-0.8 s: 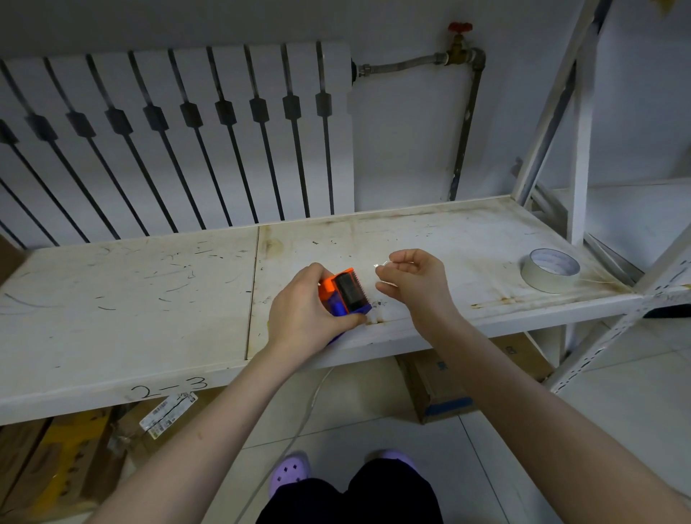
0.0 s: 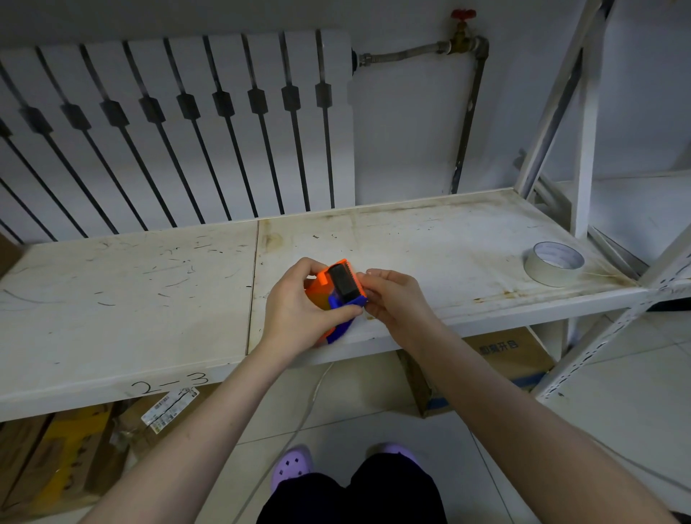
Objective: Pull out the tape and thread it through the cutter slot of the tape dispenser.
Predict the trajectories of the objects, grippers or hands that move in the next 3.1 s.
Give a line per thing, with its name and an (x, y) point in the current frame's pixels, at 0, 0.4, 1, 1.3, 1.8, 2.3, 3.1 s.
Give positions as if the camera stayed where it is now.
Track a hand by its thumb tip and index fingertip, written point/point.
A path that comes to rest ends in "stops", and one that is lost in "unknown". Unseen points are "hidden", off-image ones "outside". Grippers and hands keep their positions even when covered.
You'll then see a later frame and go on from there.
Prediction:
orange and blue tape dispenser with tape roll: (336, 300) (334, 303) (336, 296) (333, 291) (336, 281) (446, 254) (472, 253)
left hand: (364, 306)/(333, 274) (361, 303)/(331, 270) (357, 288)/(331, 260) (353, 274)/(325, 250) (324, 223)/(303, 243) (376, 243)/(354, 260) (351, 238)/(347, 235)
right hand: (356, 278)/(359, 280) (350, 275)/(346, 281) (348, 266)/(349, 279) (353, 247)/(341, 223) (337, 331)/(356, 265) (423, 292)/(477, 240) (445, 271)/(502, 231)

